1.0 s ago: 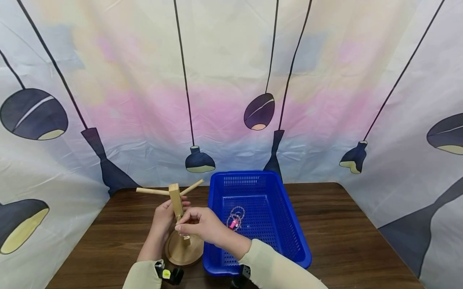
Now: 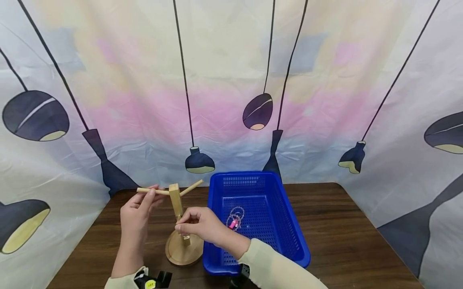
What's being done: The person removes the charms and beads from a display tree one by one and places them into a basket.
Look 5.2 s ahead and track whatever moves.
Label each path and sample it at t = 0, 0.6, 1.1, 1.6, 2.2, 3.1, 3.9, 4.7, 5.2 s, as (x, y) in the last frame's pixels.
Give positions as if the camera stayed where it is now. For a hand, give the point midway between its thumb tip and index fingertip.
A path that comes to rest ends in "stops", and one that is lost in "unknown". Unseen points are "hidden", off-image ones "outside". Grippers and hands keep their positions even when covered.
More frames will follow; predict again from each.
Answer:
right hand: (170, 228) (170, 228) (172, 223) (180, 214) (179, 220) (177, 219) (176, 221) (175, 224) (175, 226)

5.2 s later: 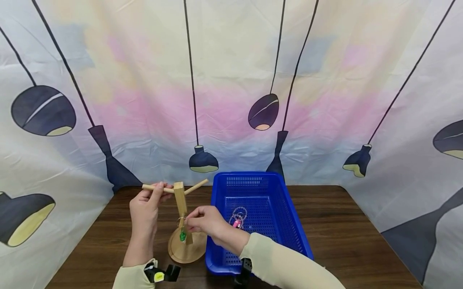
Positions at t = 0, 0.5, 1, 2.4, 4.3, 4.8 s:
green and white keychain charm: (183, 235) (182, 238) (182, 239) (194, 233) (230, 231) (231, 235)
right hand: (179, 224) (178, 226) (178, 227) (191, 218) (228, 220) (231, 223)

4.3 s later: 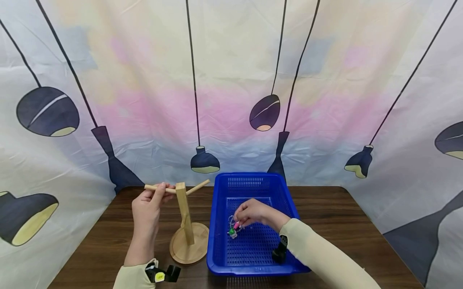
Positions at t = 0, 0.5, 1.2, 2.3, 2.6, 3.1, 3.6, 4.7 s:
green and white keychain charm: (231, 231) (232, 235) (240, 229) (243, 228) (243, 229) (244, 228) (249, 232) (250, 231)
right hand: (229, 220) (232, 223) (242, 219) (246, 219) stops

